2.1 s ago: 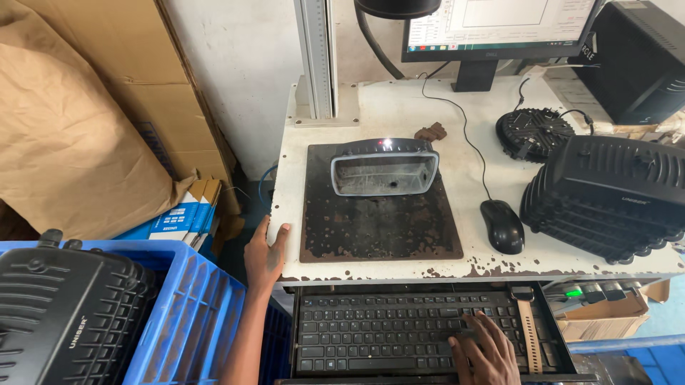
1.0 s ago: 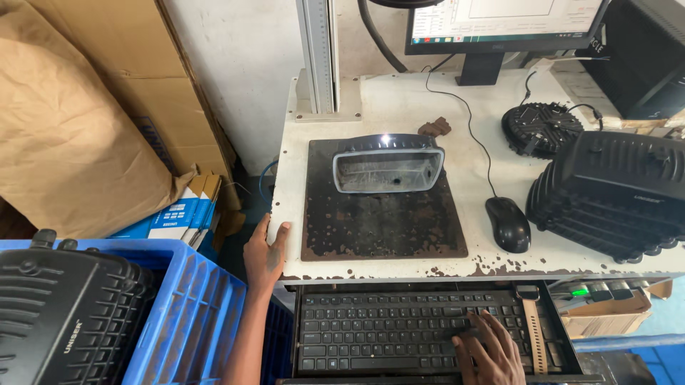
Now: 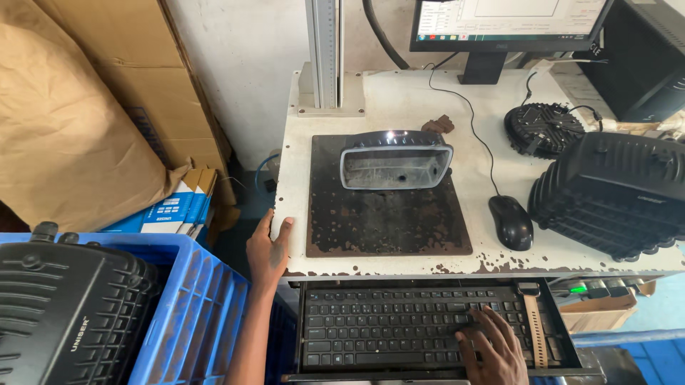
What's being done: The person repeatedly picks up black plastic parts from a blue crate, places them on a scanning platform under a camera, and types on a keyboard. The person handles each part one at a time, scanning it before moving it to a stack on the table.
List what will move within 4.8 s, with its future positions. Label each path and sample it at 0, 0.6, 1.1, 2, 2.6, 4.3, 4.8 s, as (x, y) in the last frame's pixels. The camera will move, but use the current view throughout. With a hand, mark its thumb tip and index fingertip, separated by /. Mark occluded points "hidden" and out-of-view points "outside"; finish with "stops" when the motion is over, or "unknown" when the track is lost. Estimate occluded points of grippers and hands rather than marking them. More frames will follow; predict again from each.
black ribbed plastic housing: (395, 161) (395, 161) (395, 161) (641, 149) (616, 176) (623, 165) (623, 165)
left hand: (291, 219)/(270, 211) (287, 221)/(268, 213) (289, 220)/(270, 212) (270, 234)/(255, 227) (272, 232)/(254, 222) unknown
right hand: (462, 338)/(468, 336) (458, 340)/(463, 338) (454, 327)/(456, 324) outside/(677, 208) (655, 221)/(653, 245) outside outside

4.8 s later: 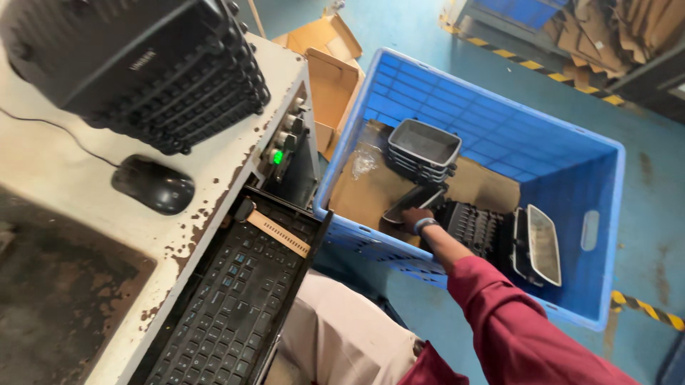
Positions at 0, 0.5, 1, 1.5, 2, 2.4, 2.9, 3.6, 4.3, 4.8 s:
black ribbed plastic housing: (415, 203) (414, 189) outside outside outside outside outside outside outside outside
right hand: (400, 228)/(405, 221) (447, 204)/(431, 196) outside (7, 258)/outside (23, 212)/(5, 184) (34, 212)/(9, 184) (34, 216)/(12, 189) (38, 215)/(15, 189) (34, 219)/(9, 193) (26, 223)/outside

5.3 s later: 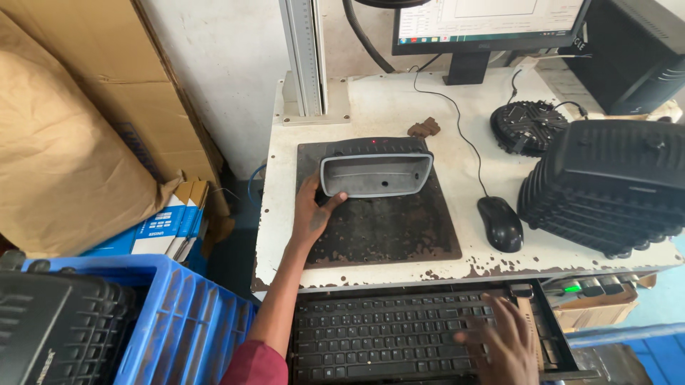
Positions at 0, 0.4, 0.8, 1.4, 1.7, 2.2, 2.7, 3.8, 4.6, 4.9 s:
left hand: (348, 196)/(325, 164) (306, 205)/(292, 188) (290, 219)/(277, 212) (294, 223)/(287, 217) stops
right hand: (465, 338)/(466, 321) (464, 361)/(468, 346) (464, 356)/(469, 343) (466, 354)/(469, 343) stops

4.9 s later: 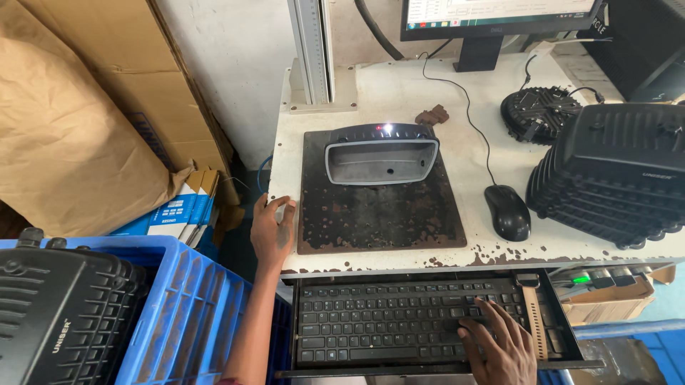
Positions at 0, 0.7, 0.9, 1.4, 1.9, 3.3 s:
black ribbed plastic housing: (382, 156) (382, 156) (382, 156) (382, 156) (382, 156) (405, 220)
left hand: (293, 203)/(287, 199) (290, 202)/(284, 199) (286, 201)/(282, 198) (272, 203)/(269, 202) (274, 208)/(271, 206) (277, 211)/(271, 209)
right hand: (465, 334)/(467, 323) (461, 330)/(464, 322) (446, 324)/(447, 310) (371, 217)/(365, 208) (382, 152)/(368, 156) (434, 266)/(432, 186)

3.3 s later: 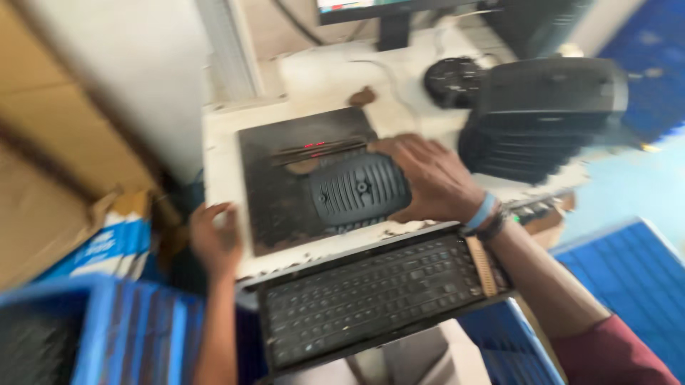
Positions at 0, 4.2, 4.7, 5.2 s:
black ribbed plastic housing: (360, 190) (544, 83) stops
black ribbed plastic housing: hidden (607, 337) (598, 335) (639, 322)
right hand: (393, 219)/(378, 146) (589, 320)/(601, 320) (559, 322)/(580, 299) (669, 327)/(681, 313)

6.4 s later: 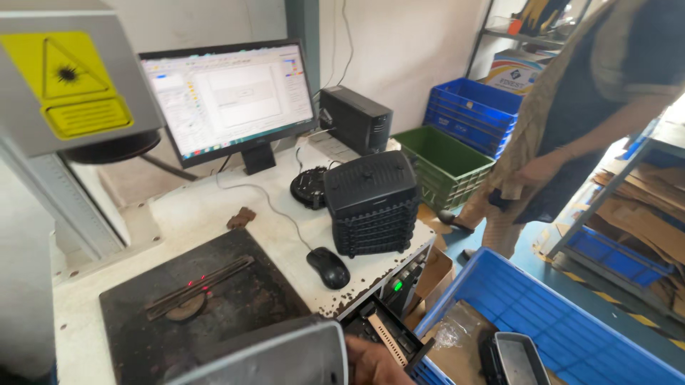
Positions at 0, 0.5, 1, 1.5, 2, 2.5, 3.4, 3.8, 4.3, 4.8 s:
black ribbed plastic housing: (268, 358) (250, 330) (214, 256) (223, 255) (226, 254) stops
left hand: (295, 366)/(280, 336) outside/(191, 364) (186, 291)/(163, 275) (194, 290)/(172, 272) (195, 293)/(179, 278) (196, 293)/(175, 277) (204, 297)/(173, 276) (204, 298)/(174, 276) (206, 299)/(171, 275) (211, 299)/(177, 278)
right hand: (341, 363)/(335, 346) (306, 316)/(296, 288) (253, 252)/(253, 232) (261, 253)/(262, 236) (263, 254)/(264, 236) (262, 254)/(264, 236) (262, 254)/(268, 231) (262, 257)/(267, 231) (331, 330)/(331, 317) (365, 372)/(364, 358)

